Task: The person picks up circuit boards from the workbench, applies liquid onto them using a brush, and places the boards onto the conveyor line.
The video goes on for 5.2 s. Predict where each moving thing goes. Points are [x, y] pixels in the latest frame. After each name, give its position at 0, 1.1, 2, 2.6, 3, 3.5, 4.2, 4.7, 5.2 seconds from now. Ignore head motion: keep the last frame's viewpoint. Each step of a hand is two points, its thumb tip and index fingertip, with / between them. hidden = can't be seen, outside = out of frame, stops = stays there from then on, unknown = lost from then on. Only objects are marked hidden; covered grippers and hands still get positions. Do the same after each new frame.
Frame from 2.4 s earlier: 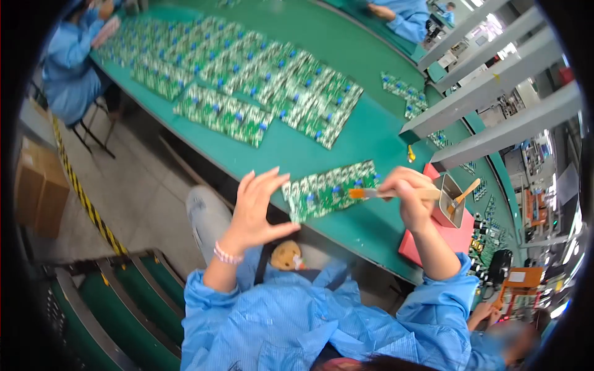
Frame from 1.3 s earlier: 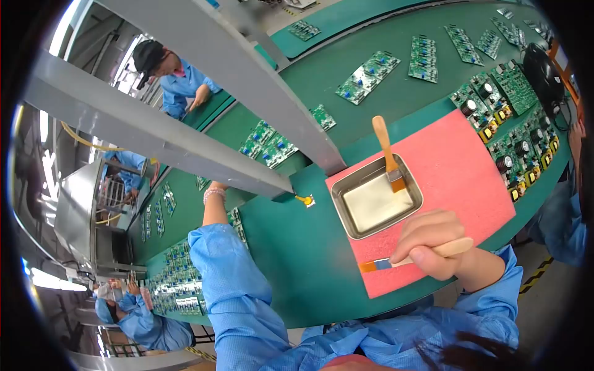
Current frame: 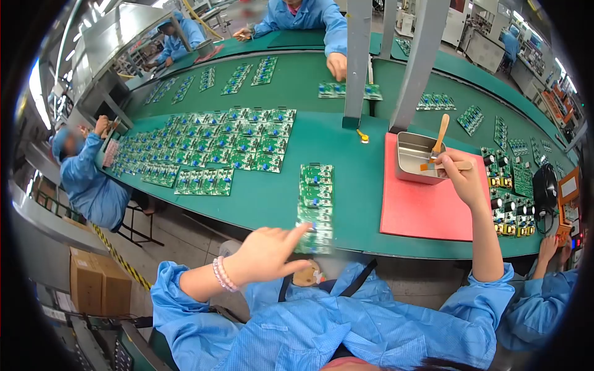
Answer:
wooden-handled brush: [447, 166] [430, 147] [431, 135] [424, 139] [292, 192] [299, 175] [306, 176] [332, 163] [335, 167]
green circuit board panel: [316, 208] [334, 203] [319, 206] [304, 205] [285, 207] [286, 204] [288, 202] stops
left hand: [307, 266]/[306, 225] [338, 219]/[337, 183] [280, 239]/[276, 199] [284, 241]/[264, 209] [282, 242]/[254, 213] stops
right hand: [444, 156]/[438, 164] [425, 149]/[421, 145] [422, 133]/[426, 137] [419, 128]/[419, 135] [285, 187]/[295, 188] [296, 161]/[303, 169] [304, 157]/[311, 168] [335, 144]/[337, 155] [337, 146]/[337, 158]

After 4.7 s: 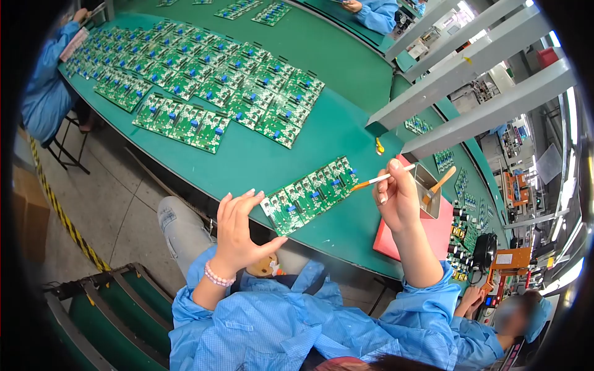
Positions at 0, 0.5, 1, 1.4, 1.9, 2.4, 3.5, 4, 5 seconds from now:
wooden-handled brush: [382, 177] [385, 183] [388, 182] [391, 181] [382, 181] [384, 181] [395, 186] [416, 192] [466, 209]
green circuit board panel: [310, 196] [313, 198] [312, 198] [308, 197] [296, 200] [300, 200] [334, 200] [343, 200] [413, 167]
left hand: [281, 238]/[261, 197] [281, 236]/[258, 197] [283, 234]/[252, 194] [284, 233]/[251, 193] [281, 235]/[259, 202] [283, 237]/[259, 202] [284, 238]/[261, 204] [272, 235]/[261, 201] [340, 204]/[334, 86]
right hand: [396, 161]/[390, 172] [398, 164]/[392, 175] [400, 162]/[395, 176] [398, 161]/[395, 175] [391, 160]/[388, 175] [393, 162]/[392, 179] [406, 170]/[401, 184] [426, 177]/[421, 190] [475, 200]/[472, 205]

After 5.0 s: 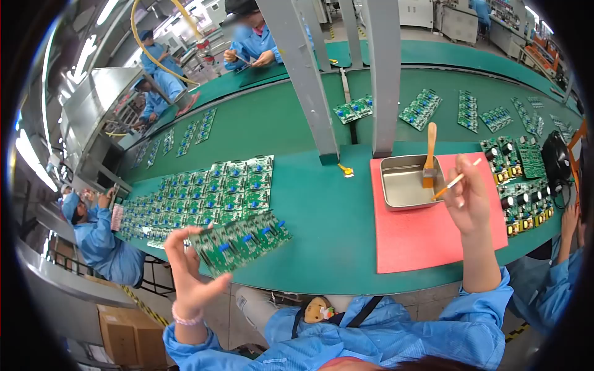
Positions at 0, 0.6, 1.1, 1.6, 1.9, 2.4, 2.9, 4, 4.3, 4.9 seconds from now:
wooden-handled brush: [457, 179] [469, 179] [472, 173] [468, 172] [466, 173] [468, 169] [473, 173] [468, 176] [471, 177] [467, 181]
green circuit board panel: [241, 242] [246, 115] [235, 87] [255, 91] [264, 94] [269, 94] stops
green circuit board panel: [355, 109] [355, 109] [355, 109] [355, 109] [355, 109] [355, 109] [350, 107] [255, 100] [257, 104] [284, 179]
left hand: [230, 277]/[187, 227] [245, 115]/[218, 99] [243, 84]/[219, 81] [232, 94]/[228, 89] [238, 93]/[238, 88] [266, 89]/[242, 84] [334, 135]/[327, 107] [239, 100]/[255, 116] [243, 100]/[259, 116] [229, 210]/[245, 190]
right hand: [464, 158]/[461, 168] [476, 159]/[472, 164] [479, 157]/[474, 161] [474, 156]/[471, 162] [474, 155]/[472, 166] [474, 152]/[473, 164] [478, 156]/[477, 166] [475, 158]/[474, 168] [476, 159]/[476, 170] [473, 162]/[471, 173]

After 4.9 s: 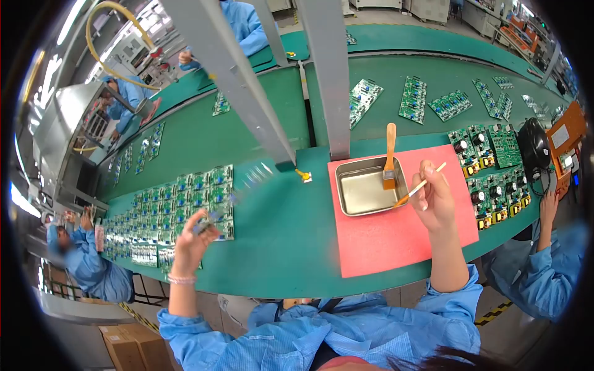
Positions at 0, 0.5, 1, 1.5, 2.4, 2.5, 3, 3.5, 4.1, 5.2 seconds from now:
wooden-handled brush: [420, 185] [387, 183] [390, 178] [401, 180] [398, 183] [400, 179] [283, 240] [248, 254] [250, 255] [270, 223]
green circuit board panel: [234, 197] [267, 265] [254, 272] [270, 275] [261, 260] [261, 260] [260, 259] [257, 262] hidden [259, 258]
left hand: [188, 233]/[202, 209] [256, 298]/[235, 267] [260, 301]/[230, 280] [272, 289]/[299, 287] [219, 196]/[194, 171] [211, 210]/[193, 181] [259, 291]/[230, 265] [259, 289]/[227, 269] unknown
right hand: [426, 164]/[425, 176] [383, 177]/[388, 182] [387, 171]/[390, 173] [396, 175]/[399, 176] [392, 176]/[396, 178] [397, 171]/[400, 175] [276, 229]/[284, 234] [240, 247]/[251, 249] [242, 251]/[251, 251] [263, 221]/[273, 220]

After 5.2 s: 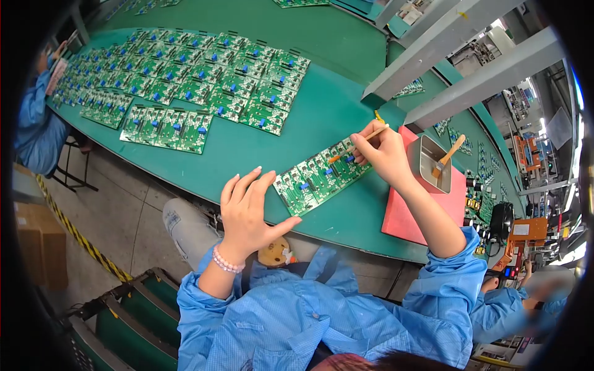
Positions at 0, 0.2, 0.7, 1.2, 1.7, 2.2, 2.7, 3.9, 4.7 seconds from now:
wooden-handled brush: [358, 144] [366, 139] [382, 131] [396, 169] [381, 177] [391, 168] [378, 174] [353, 175] [363, 172]
green circuit board panel: [323, 176] [326, 175] [330, 174] [320, 180] [315, 183] [316, 182] [315, 183] hidden [308, 180]
left hand: [296, 217]/[273, 176] [297, 215]/[273, 176] [297, 217]/[274, 176] [275, 221]/[265, 165] [272, 222]/[258, 167] stops
right hand: [353, 137]/[361, 143] [360, 132]/[369, 138] [378, 123]/[386, 130] [390, 169]/[386, 169] [377, 174]/[372, 176] [388, 163]/[382, 171] [374, 170]/[367, 176] [344, 177]/[343, 172] [357, 172]/[357, 174]

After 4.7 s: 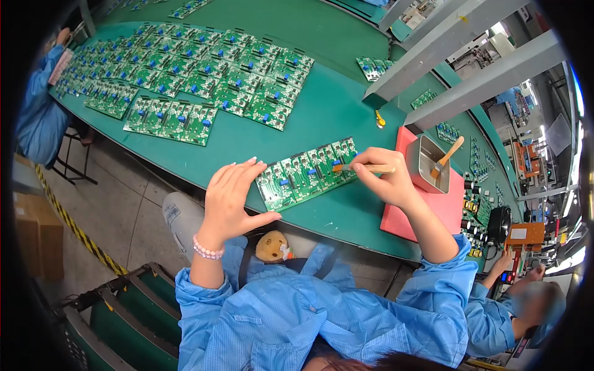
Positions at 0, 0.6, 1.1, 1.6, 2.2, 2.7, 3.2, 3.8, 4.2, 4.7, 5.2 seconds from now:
wooden-handled brush: [364, 168] [354, 170] [373, 163] [330, 188] [333, 180] [326, 182] [344, 171] [299, 194] [310, 190] [304, 188] [298, 192]
green circuit board panel: [309, 174] [309, 174] [309, 174] [304, 176] hidden hidden [301, 177] stops
right hand: [357, 168]/[358, 170] [351, 169]/[347, 173] [364, 164]/[360, 169] [321, 187]/[318, 188] [327, 178]/[326, 180] [321, 181]/[316, 185] [335, 172]/[332, 174] [290, 192]/[287, 193] [300, 189]/[297, 191] [297, 185]/[293, 189] [294, 193]/[291, 196]

